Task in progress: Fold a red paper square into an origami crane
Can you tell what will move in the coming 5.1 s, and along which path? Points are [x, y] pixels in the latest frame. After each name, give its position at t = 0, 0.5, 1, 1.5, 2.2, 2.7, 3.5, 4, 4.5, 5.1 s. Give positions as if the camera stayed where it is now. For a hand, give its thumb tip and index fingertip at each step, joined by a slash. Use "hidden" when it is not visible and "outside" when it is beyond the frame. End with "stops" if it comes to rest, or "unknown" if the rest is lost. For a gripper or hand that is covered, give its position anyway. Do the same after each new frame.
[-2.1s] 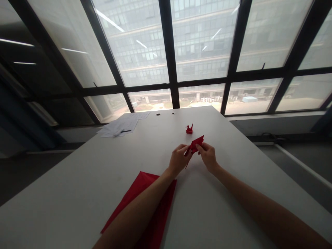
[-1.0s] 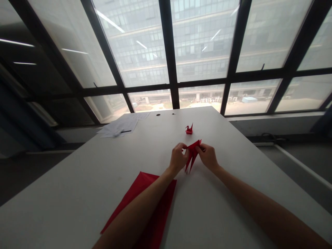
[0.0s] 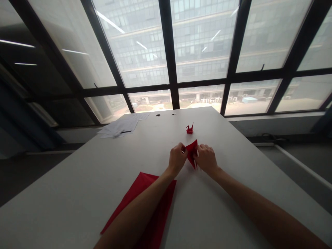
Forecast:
red origami paper (crane / creased square): [192, 152] [192, 148] [192, 149] [194, 151] [196, 147] [199, 143] [191, 140] [195, 142] [191, 147] [192, 147]
left hand: [185, 150]/[186, 151] [186, 150]/[186, 150] [184, 148]/[186, 148] [186, 151]/[187, 152] [187, 145]/[185, 139] [190, 152]/[190, 142] [187, 148]/[186, 148] [183, 143]/[185, 146] [188, 147]/[188, 144] [189, 148]/[190, 147]
right hand: [196, 152]/[196, 152] [200, 146]/[198, 148] [198, 148]/[196, 146] [200, 145]/[199, 147] [204, 144]/[202, 143] [204, 144]/[206, 144] [197, 146]/[196, 144] [200, 142]/[200, 144] [195, 145]/[195, 147] [196, 145]/[195, 147]

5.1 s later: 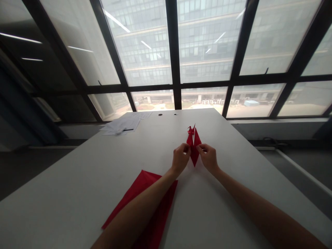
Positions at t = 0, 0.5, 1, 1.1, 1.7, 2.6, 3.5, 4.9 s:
red origami paper (crane / creased square): [194, 148] [194, 148] [193, 146] [193, 146] [194, 144] [194, 139] [188, 150] [149, 209]
left hand: [190, 149]/[192, 148] [190, 148]/[190, 147] [193, 148]/[192, 149] [191, 147]/[190, 148] [187, 145]/[186, 148] [184, 144]/[181, 144] [183, 144]/[185, 143] [154, 201]/[158, 178]
right hand: [198, 146]/[196, 147] [196, 148]/[196, 146] [198, 148]/[197, 150] [200, 146]/[199, 148] [203, 146]/[204, 144] [206, 142]/[204, 145] [197, 153]/[188, 151] [147, 210]/[156, 182]

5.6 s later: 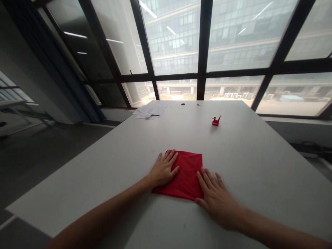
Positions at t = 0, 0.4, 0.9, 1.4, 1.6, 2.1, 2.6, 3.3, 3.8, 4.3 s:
left hand: [179, 167]/[178, 153] [177, 168]/[176, 153] [173, 189]/[176, 168] [158, 182]/[161, 169] [159, 181]/[164, 168] [175, 168]/[174, 156] [175, 168]/[175, 155] [174, 168]/[173, 156] [167, 164]/[178, 166] [163, 151]/[169, 150]
right hand: [194, 194]/[195, 170] [182, 169]/[184, 154] [183, 170]/[186, 155] [179, 176]/[178, 160] [180, 178]/[177, 161] [193, 146]/[184, 151] [198, 168]/[187, 182] [194, 150]/[186, 155] stops

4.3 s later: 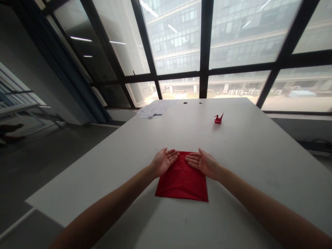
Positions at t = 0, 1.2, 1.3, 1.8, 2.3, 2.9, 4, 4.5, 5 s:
red origami crane: [218, 120] [218, 120] [218, 120] [218, 120] [218, 120] [218, 120] [223, 143] [220, 145] [226, 140]
left hand: [166, 149]/[171, 149] [175, 148]/[179, 146] [176, 148]/[180, 146] [175, 148]/[180, 146] [177, 145]/[180, 143] [196, 129]/[200, 129] [215, 137]/[216, 130] [217, 140]/[218, 136] [213, 137]/[215, 136]
right hand: [197, 149]/[190, 153] [203, 176]/[198, 188] [211, 180]/[207, 196] [196, 175]/[192, 191] [197, 164]/[191, 173] [225, 126]/[223, 127] [225, 139]/[222, 139] [224, 139]/[221, 141] [233, 135]/[232, 136]

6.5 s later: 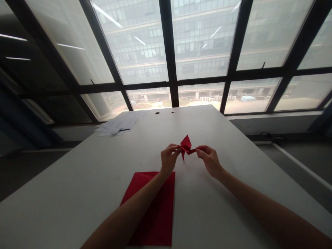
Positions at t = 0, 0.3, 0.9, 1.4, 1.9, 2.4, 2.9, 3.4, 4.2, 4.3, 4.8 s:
red origami crane: [186, 147] [185, 148] [190, 149] [190, 147] [186, 148] [188, 151] [189, 153] [194, 157] [194, 153] stops
left hand: [182, 149]/[182, 147] [182, 148]/[182, 148] [186, 153]/[188, 151] [186, 152]/[187, 151] [182, 148]/[181, 148] [183, 148]/[182, 146] [188, 152]/[189, 148] [189, 153]/[190, 155] [193, 157]/[189, 151] [192, 159]/[192, 154] [188, 153]/[187, 152]

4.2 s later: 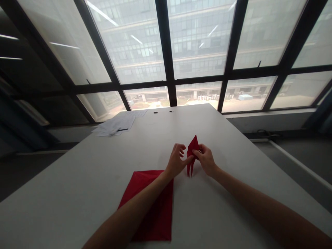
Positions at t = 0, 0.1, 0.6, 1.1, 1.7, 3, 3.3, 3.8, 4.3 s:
red origami crane: [192, 151] [192, 152] [193, 152] [192, 153] [192, 152] [189, 150] [188, 147] [188, 158] [193, 165]
left hand: [191, 155]/[187, 150] [191, 157]/[190, 152] [186, 151]/[186, 150] [188, 152]/[187, 149] [187, 154]/[188, 154] [183, 152]/[182, 153] [180, 148]/[179, 152] [185, 152]/[190, 148] [190, 157]/[193, 155]
right hand: [193, 150]/[194, 149] [192, 150]/[194, 150] [195, 147]/[196, 148] [194, 148]/[196, 149] [194, 148]/[196, 149] [196, 151]/[197, 156] [197, 146]/[197, 154] [192, 154]/[196, 161] [193, 156]/[199, 162]

